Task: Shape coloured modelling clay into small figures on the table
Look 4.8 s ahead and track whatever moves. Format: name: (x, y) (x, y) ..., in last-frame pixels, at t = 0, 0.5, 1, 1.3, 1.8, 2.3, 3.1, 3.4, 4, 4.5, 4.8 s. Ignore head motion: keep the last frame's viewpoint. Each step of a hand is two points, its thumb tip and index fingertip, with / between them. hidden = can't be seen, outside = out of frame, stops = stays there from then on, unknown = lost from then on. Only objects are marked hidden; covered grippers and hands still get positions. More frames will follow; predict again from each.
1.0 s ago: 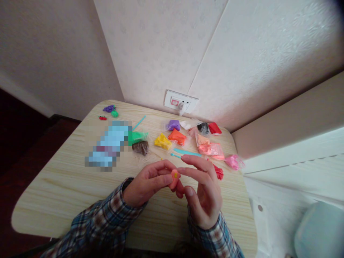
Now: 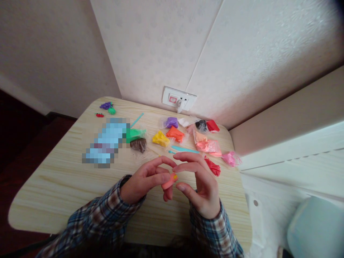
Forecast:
salmon-pink clay roll with yellow tip: (169, 181) (173, 171) (178, 167) (176, 168) (174, 180) hidden hidden (164, 181) (166, 176) (164, 173) (164, 171)
left hand: (172, 177)/(178, 170) (172, 172)/(176, 163) (152, 158)/(157, 150) (149, 160)/(155, 153) (149, 160)/(155, 155) (150, 160)/(153, 157) (148, 158)/(152, 157) (149, 158)/(152, 157) (149, 159)/(152, 158) (164, 182)/(162, 165) (166, 176)/(161, 170)
right hand: (177, 183)/(173, 173) (172, 183)/(174, 162) (180, 169)/(177, 162) (177, 174)/(176, 161) (180, 193)/(177, 165) (173, 216)/(163, 188) (171, 211)/(162, 189) (172, 208)/(160, 191) (166, 185)/(163, 168) (166, 176)/(163, 172) (166, 176)/(166, 169)

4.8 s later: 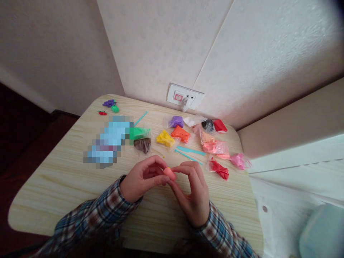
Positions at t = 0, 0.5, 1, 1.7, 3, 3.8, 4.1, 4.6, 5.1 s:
salmon-pink clay roll with yellow tip: (170, 174) (164, 168) (159, 172) (147, 163) (164, 168) (163, 169) (162, 168) stops
thin yellow clay strip: (159, 153) (159, 153) (159, 153) hidden (172, 169) (171, 170) (171, 169) (169, 168) hidden
left hand: (171, 179)/(166, 172) (165, 171)/(169, 165) (159, 168)/(169, 161) (149, 168)/(153, 156) (174, 173)/(171, 170) (173, 172)/(169, 173) (172, 170)/(168, 172) (169, 168)/(167, 171) (165, 165)/(167, 163)
right hand: (171, 179)/(172, 172) (171, 186)/(167, 170) (184, 166)/(178, 161) (165, 157)/(165, 159) (174, 168)/(174, 169) (175, 170)/(173, 172) (176, 169)/(171, 171) (195, 155)/(193, 156) (196, 151)/(195, 152)

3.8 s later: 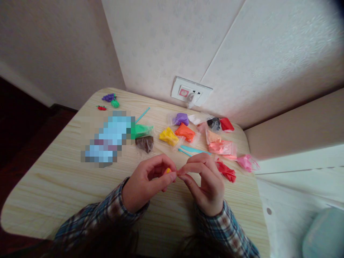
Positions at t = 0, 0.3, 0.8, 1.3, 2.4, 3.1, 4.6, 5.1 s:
salmon-pink clay roll with yellow tip: (168, 172) (167, 171) (166, 170) (164, 166) (174, 168) (176, 171) (180, 179) (179, 179)
left hand: (180, 176)/(175, 177) (178, 174)/(174, 175) (175, 171)/(172, 173) (168, 165)/(171, 164) (177, 179)/(180, 162) (179, 182)/(181, 164) (179, 181)/(178, 171) (180, 181)/(179, 170)
right hand: (182, 174)/(179, 175) (182, 172)/(177, 174) (204, 157)/(201, 158) (204, 153)/(203, 153) (203, 158)/(199, 162) (189, 165)/(190, 167) (185, 171)/(179, 166) (183, 171)/(178, 165)

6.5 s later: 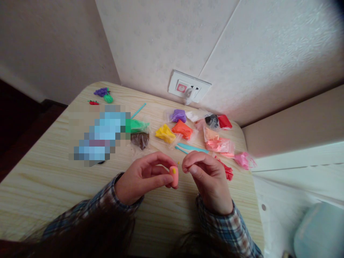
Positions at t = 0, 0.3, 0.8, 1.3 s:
salmon-pink clay roll with yellow tip: (174, 176) (174, 176) (173, 173) (170, 168)
left hand: (177, 180)/(174, 170) (176, 179)/(174, 170) (175, 176)/(174, 165) (172, 169)/(173, 160)
right hand: (187, 166)/(187, 166) (188, 166)/(187, 167) (184, 163)/(186, 166) (185, 158)/(186, 162)

